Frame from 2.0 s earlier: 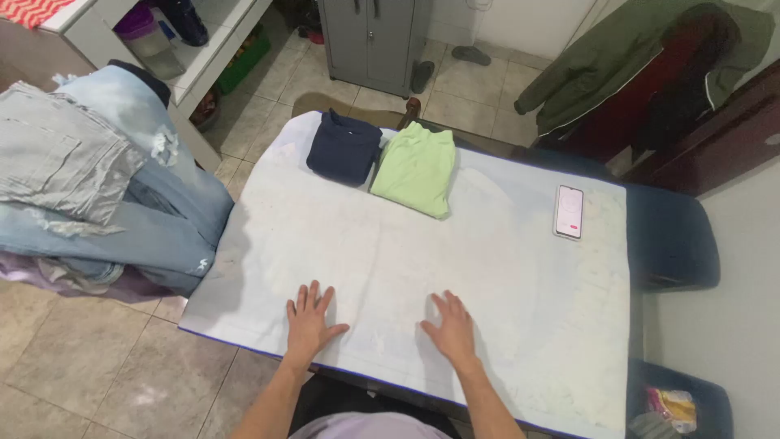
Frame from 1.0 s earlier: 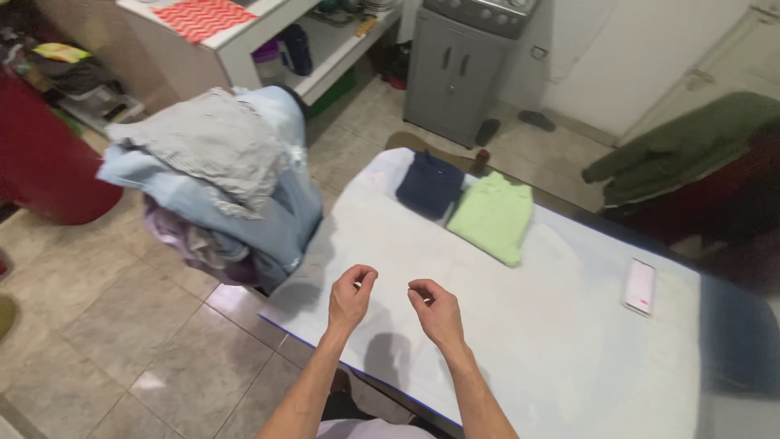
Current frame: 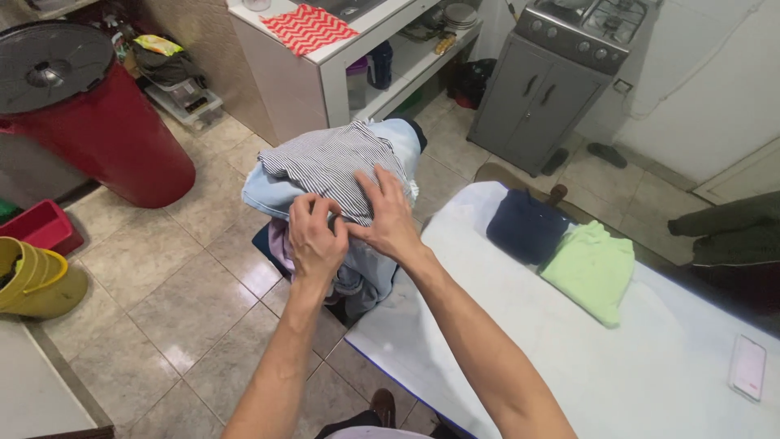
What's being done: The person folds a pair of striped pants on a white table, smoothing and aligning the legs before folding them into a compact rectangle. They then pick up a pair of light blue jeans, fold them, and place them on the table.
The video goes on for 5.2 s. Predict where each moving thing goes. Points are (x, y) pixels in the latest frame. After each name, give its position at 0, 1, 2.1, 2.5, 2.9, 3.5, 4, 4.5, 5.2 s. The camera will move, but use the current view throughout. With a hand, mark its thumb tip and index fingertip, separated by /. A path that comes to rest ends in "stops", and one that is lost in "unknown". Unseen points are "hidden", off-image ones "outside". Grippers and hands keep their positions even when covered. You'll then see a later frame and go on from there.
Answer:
black and white striped pants: (331, 165) (505, 126) (635, 355) (619, 393) (591, 372) (590, 385) (595, 398) (582, 330) (621, 363)
left hand: (339, 219)/(335, 213) (339, 213)/(327, 187) (704, 410)/(697, 366) (667, 382)/(670, 378) (636, 353)/(642, 354) (592, 331)/(591, 315) (699, 418)/(654, 383) (689, 297)/(687, 292) (629, 294)/(612, 286)
right hand: (343, 229)/(357, 174) (624, 149)/(629, 134) outside outside/(751, 401) outside/(690, 390) (751, 404)/(735, 403) (723, 424)/(714, 386) (636, 424)/(653, 399) outside

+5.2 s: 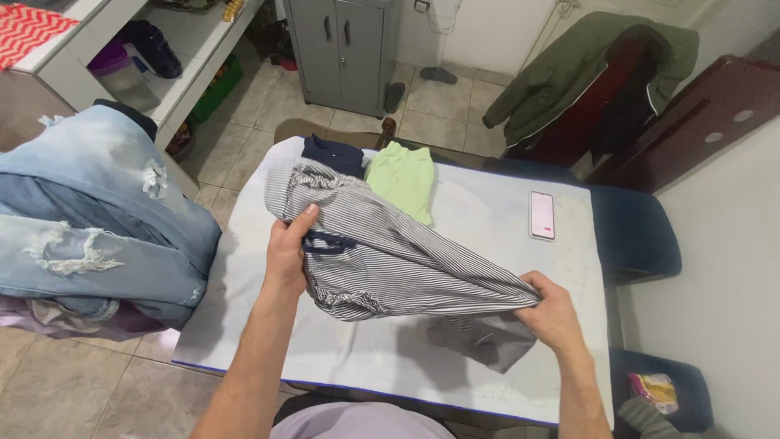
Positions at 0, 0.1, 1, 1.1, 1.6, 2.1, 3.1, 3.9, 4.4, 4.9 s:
black and white striped pants: (402, 262) (403, 266) (403, 283) (403, 284) (398, 279) (400, 274) (390, 288) (371, 285) (381, 286) (382, 287)
left hand: (316, 205)/(312, 203) (318, 207)/(312, 205) (314, 243)/(298, 236) (317, 251)/(300, 241) (309, 247)/(292, 240) (324, 319)/(324, 294) (278, 309)/(288, 308) (275, 318)/(277, 317) (279, 315)/(283, 316) (306, 321)/(294, 296)
right hand: (509, 309)/(511, 291) (518, 311)/(515, 294) (531, 314)/(533, 301) (521, 315)/(521, 300) (500, 305)/(502, 291) (476, 332)/(490, 303) (492, 335)/(493, 331) (474, 353)/(487, 335) (516, 330)/(514, 321) (515, 312)/(517, 313)

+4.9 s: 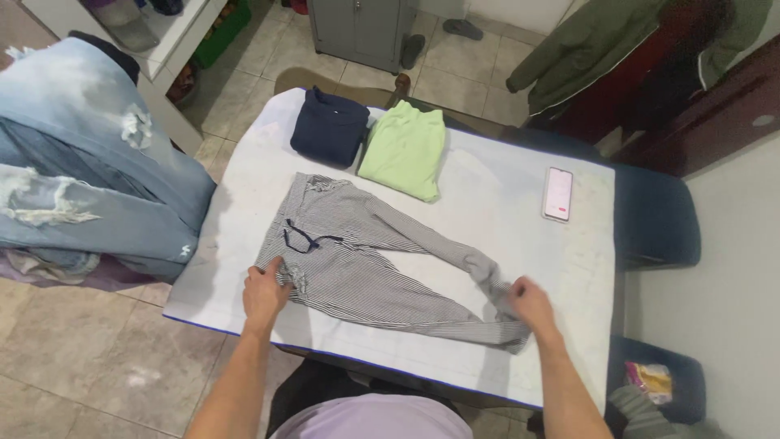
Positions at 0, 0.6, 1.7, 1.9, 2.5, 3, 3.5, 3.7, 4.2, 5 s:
left hand: (290, 285)/(279, 259) (275, 278)/(261, 257) (288, 220)/(274, 209) (295, 200)/(277, 192) (274, 175)/(271, 173) (345, 250)/(341, 228) (346, 249)/(337, 237) (345, 247)/(347, 237) (348, 245)/(348, 237) (394, 226)/(392, 203)
right hand: (510, 293)/(512, 294) (538, 270)/(553, 254) (487, 280)/(498, 275) (518, 274)/(528, 276) (534, 268)/(541, 270) (532, 266)/(541, 272) (537, 272)/(543, 277) (538, 272)/(540, 279) (525, 266)/(545, 254) (444, 246)/(463, 226)

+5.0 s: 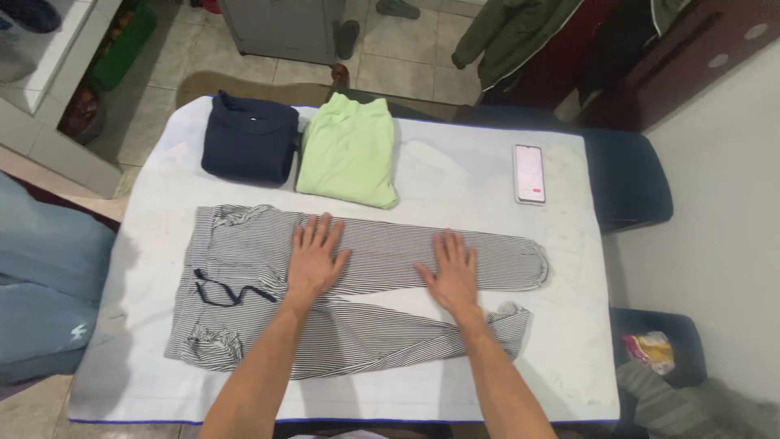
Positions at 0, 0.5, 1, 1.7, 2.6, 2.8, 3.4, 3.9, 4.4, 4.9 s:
black and white striped pants: (353, 278) (353, 278) (353, 278) (328, 283) (313, 287) (313, 287) (313, 287) (317, 277) (324, 287) (347, 291)
left hand: (350, 251)/(343, 223) (322, 244)/(311, 219) (280, 247)/(287, 234) (194, 263)/(187, 257) (249, 266)/(247, 263) (269, 248)/(268, 224) (241, 250)/(242, 224) (205, 309)/(214, 289) (233, 344)/(236, 333) (232, 344)/(240, 324)
right hand: (414, 265)/(434, 236) (499, 261)/(519, 243) (393, 266)/(401, 237) (367, 270)/(374, 244) (291, 269)/(302, 239) (275, 267)/(287, 239) (345, 253)/(362, 227) (294, 305)/(301, 285) (371, 347)/(384, 326) (508, 348)/(508, 341)

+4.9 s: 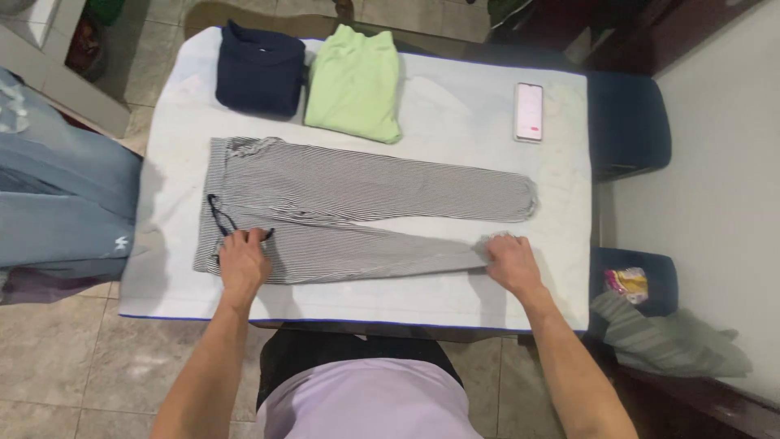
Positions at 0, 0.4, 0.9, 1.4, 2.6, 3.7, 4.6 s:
black and white striped pants: (353, 213) (354, 215) (348, 221) (349, 221) (353, 221) (352, 220) (338, 204)
left hand: (255, 256)/(260, 240) (255, 257)/(258, 244) (256, 276)/(258, 267) (274, 271)/(277, 267) (270, 285)/(278, 270) (274, 173)/(283, 157) (268, 196)/(267, 180)
right hand: (494, 266)/(494, 260) (511, 285)/(508, 273) (513, 296)/(509, 290) (515, 286)/(539, 276) (449, 291)/(451, 278) (439, 189)/(441, 177) (441, 208)/(443, 205)

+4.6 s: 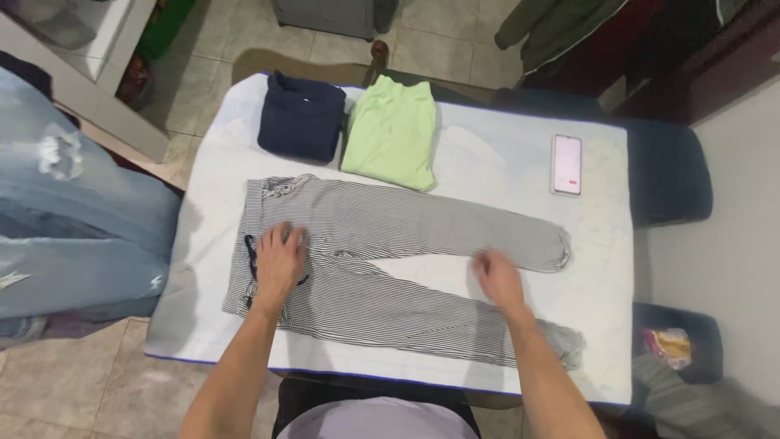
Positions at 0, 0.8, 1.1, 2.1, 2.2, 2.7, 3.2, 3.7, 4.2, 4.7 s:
black and white striped pants: (372, 256) (379, 263) (385, 258) (384, 262) (383, 263) (380, 264) (381, 252) (391, 234) (391, 222) (387, 220)
left hand: (302, 245)/(302, 229) (342, 270)/(341, 263) (345, 269)/(341, 252) (312, 337)/(307, 313) (303, 335)/(305, 314) (272, 321)/(290, 292) (256, 275)/(264, 267) (255, 219)/(261, 210) (262, 188)/(271, 180) (317, 200)/(316, 188)
right hand: (479, 266)/(481, 262) (495, 300)/(499, 291) (500, 286)/(508, 275) (574, 312)/(578, 300) (576, 313)/(589, 297) (441, 324)/(454, 288) (518, 317)/(512, 304) (564, 270)/(557, 261) (550, 241)/(538, 225) (547, 229)/(568, 222)

